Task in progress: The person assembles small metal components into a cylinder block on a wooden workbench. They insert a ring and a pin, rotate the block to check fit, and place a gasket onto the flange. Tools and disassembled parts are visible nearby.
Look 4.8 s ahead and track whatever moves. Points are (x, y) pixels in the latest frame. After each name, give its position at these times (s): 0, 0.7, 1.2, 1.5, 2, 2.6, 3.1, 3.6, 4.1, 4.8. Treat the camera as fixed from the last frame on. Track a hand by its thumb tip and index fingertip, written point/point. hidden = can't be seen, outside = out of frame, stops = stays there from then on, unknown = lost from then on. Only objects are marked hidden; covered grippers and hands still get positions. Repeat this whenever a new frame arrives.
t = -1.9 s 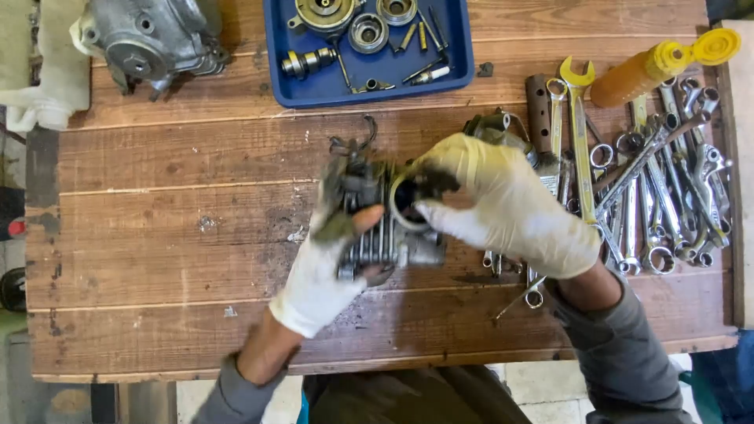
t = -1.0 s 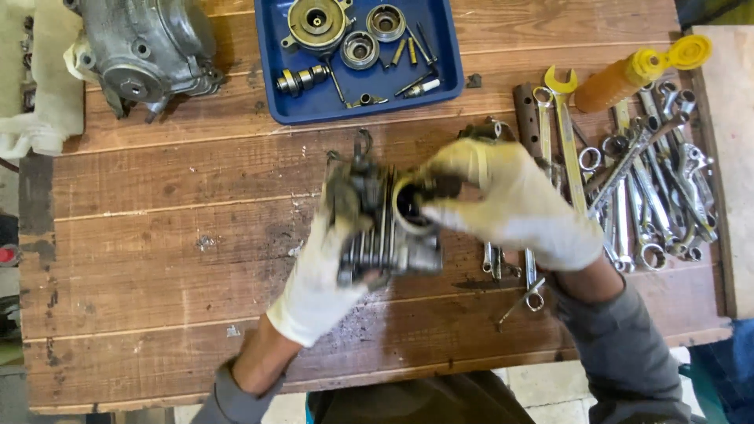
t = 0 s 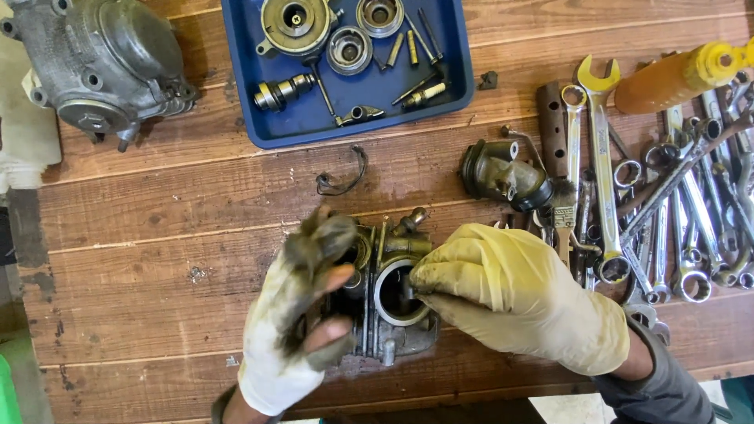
finned metal cylinder head: (379, 294) (382, 298) (379, 303) (376, 307) (376, 308) (373, 311) (369, 317) (372, 316) (375, 315) (380, 314)
small metal rocker arm: (409, 284) (409, 288) (406, 288) (410, 294) (414, 300) (404, 299) (414, 302) (417, 302) (400, 299) (403, 308)
left hand: (351, 324)/(298, 276) (404, 290)/(417, 251) (403, 298)/(415, 253) (376, 267)/(398, 222) (375, 281)/(389, 228) (377, 272)/(402, 241) (378, 282)/(406, 245) (379, 285)/(403, 246) (382, 283)/(404, 244) (392, 316)/(381, 269)
right hand: (422, 293)/(416, 273) (417, 294)/(413, 278) (424, 299)/(411, 288) (425, 302)/(423, 290) (430, 316)/(428, 301) (420, 310)/(411, 295) (435, 318)/(425, 303) (432, 321)/(434, 303) (415, 314)/(409, 298) (418, 307)/(408, 300)

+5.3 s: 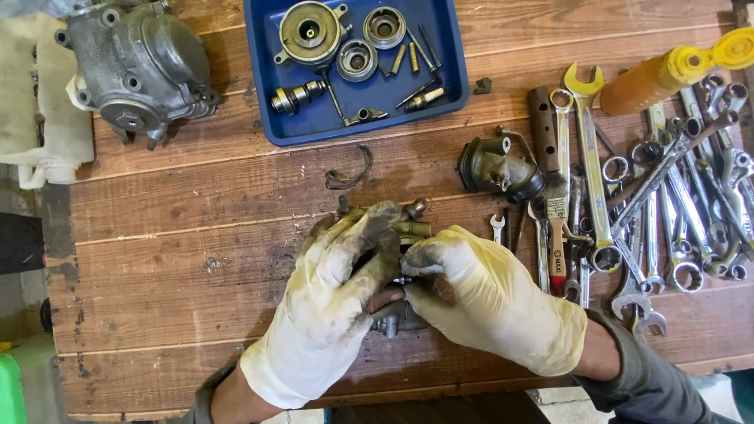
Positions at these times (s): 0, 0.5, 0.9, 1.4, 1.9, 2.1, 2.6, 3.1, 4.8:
finned metal cylinder head: (386, 273) (392, 270) (398, 262) (403, 269) (406, 268) (408, 265) (407, 262) (407, 265) (401, 272)
small metal rocker arm: (403, 280) (408, 270) (412, 262) (413, 275) (414, 274) (415, 271) (416, 261) (416, 269) hidden
left hand: (401, 291)/(396, 245) (398, 280)/(406, 230) (401, 266)/(394, 234) (405, 292)/(399, 262) (408, 294)/(405, 241) (405, 272)/(397, 211) (405, 274)/(406, 235) (405, 281)/(398, 249) (407, 310)/(393, 259)
right hand: (407, 281)/(414, 253) (433, 274)/(419, 242) (458, 243)/(441, 213) (449, 274)/(435, 249) (452, 289)/(439, 258) (452, 284)/(440, 256) (449, 294)/(439, 251) (453, 294)/(440, 257) (457, 294)/(446, 261)

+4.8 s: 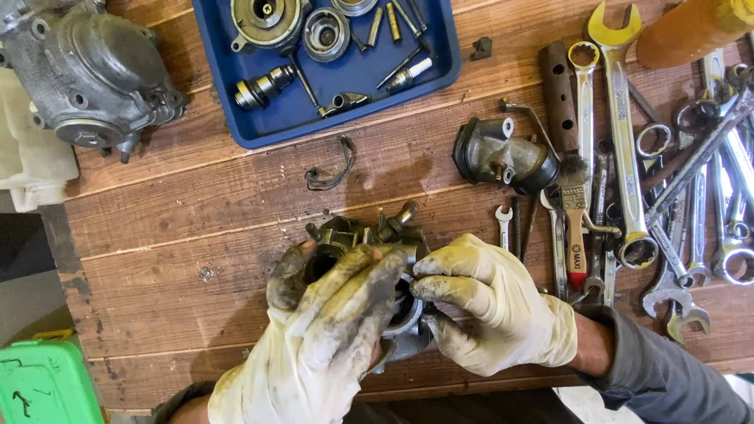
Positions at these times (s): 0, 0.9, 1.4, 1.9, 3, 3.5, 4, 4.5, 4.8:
finned metal cylinder head: (377, 291) (379, 291) (381, 292) (384, 292) (377, 292) (372, 289) (374, 291) (359, 295) (345, 305)
small metal rocker arm: hidden hidden (400, 296) (403, 297) (387, 288) (385, 298) (388, 299) (379, 298) (374, 298)
left hand: (394, 322)/(371, 273) (417, 322)/(405, 283) (396, 314)/(376, 257) (398, 305)/(398, 239) (380, 293)/(378, 245) (374, 317)/(384, 262) (364, 316)/(384, 266) (358, 319)/(361, 279) (360, 331)/(352, 269)
right hand: (433, 324)/(420, 286) (435, 325)/(421, 286) (438, 320)/(421, 286) (437, 321)/(418, 286) (434, 320)/(416, 282) (434, 320)/(417, 283) (432, 325)/(416, 286) (392, 309)/(379, 282) (373, 316)/(362, 283)

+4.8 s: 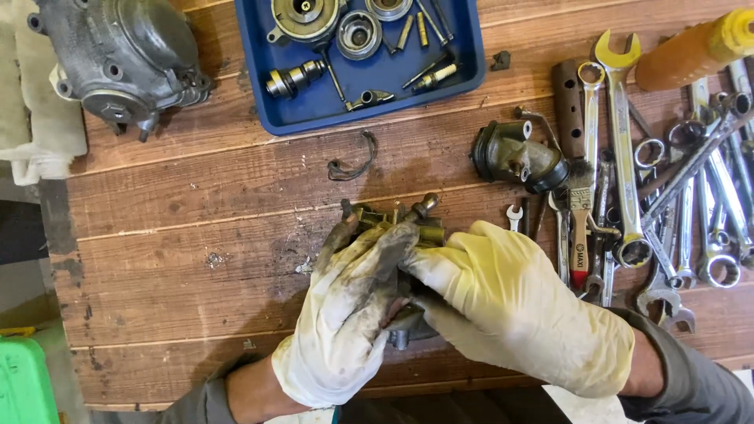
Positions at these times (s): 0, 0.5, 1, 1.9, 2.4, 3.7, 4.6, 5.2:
finned metal cylinder head: (389, 277) (385, 286) (402, 299) (422, 329) (438, 329) (429, 334) (423, 332) (418, 331)
small metal rocker arm: (416, 272) (408, 271) (433, 279) (459, 327) (471, 329) (455, 324) (455, 324) hidden
left hand: (403, 303)/(398, 243) (416, 333)/(374, 230) (410, 383)/(383, 274) (440, 401)/(444, 341) (439, 403)/(436, 321) (438, 413)/(441, 331) (430, 404)/(416, 343) (431, 408)/(431, 329)
right hand: (415, 289)/(409, 255) (434, 284)/(413, 270) (458, 302)/(439, 290) (474, 337)/(461, 327) (488, 347)/(487, 336) (470, 333)/(461, 323) (469, 345)/(456, 329) (458, 340)/(452, 323)

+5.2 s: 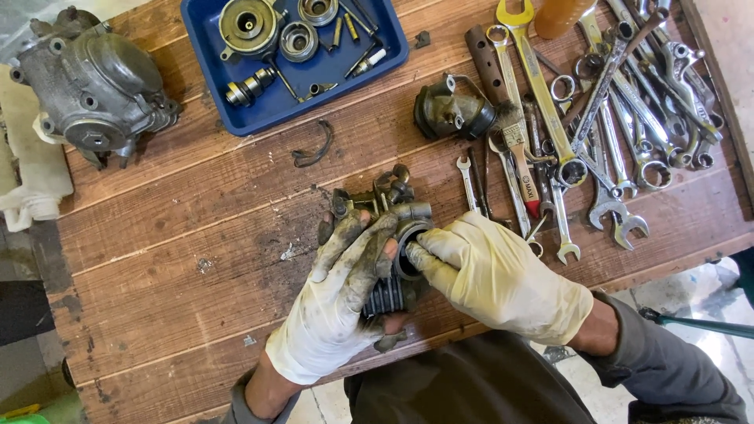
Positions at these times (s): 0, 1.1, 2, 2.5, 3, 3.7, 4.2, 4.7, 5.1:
finned metal cylinder head: (383, 252) (378, 251) (372, 249) (366, 247) (350, 232) (357, 224) (364, 218) (368, 218) (370, 215)
small metal rocker arm: hidden hidden hidden (403, 234) (383, 214) (380, 226) (379, 207) (381, 208) (385, 210)
left hand: (408, 319)/(391, 244) (404, 317)/(387, 238) (398, 316)/(375, 232) (398, 315)/(366, 226) (374, 301)/(336, 199) (372, 229)/(365, 193) (375, 212)/(374, 181) (380, 209)/(382, 185) (379, 210)/(374, 195)
right hand: (423, 261)/(417, 249) (417, 253)/(407, 248) (420, 242)/(407, 246) (418, 242)/(408, 240) (396, 214)/(397, 220) (392, 218)/(384, 221) (389, 212)/(364, 227) (395, 209)/(375, 208) (418, 207)/(396, 185)

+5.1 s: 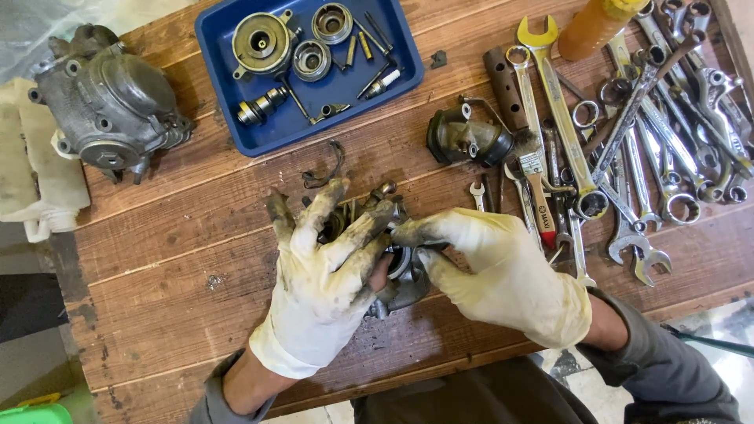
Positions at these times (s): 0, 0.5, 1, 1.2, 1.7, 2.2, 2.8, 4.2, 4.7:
finned metal cylinder head: (377, 256) (380, 250) (383, 248) (378, 241) (346, 210) (365, 227) (386, 230) (355, 217) (362, 222)
small metal rocker arm: (392, 251) (392, 242) (384, 234) (370, 211) (361, 193) (352, 176) (365, 190) (351, 187) (352, 187)
brass-colored metal pin: (365, 46) (365, 46) (365, 46) (365, 46) (365, 46) (365, 46) (365, 46) hidden (373, 68)
left hand: (386, 251)/(382, 235) (387, 247)/(388, 225) (384, 241)/(373, 219) (371, 213)/(357, 201) (323, 155)/(322, 154) (346, 187)/(339, 184) (370, 192)/(353, 188) (356, 190)/(345, 177) (350, 189)/(336, 172)
right hand: (427, 250)/(404, 229) (418, 305)/(427, 234) (426, 275)/(421, 230) (426, 256)/(406, 207) (395, 191)/(371, 160) (416, 212)/(401, 175) (447, 313)/(452, 281) (378, 48)/(373, 45) (381, 55)/(362, 35)

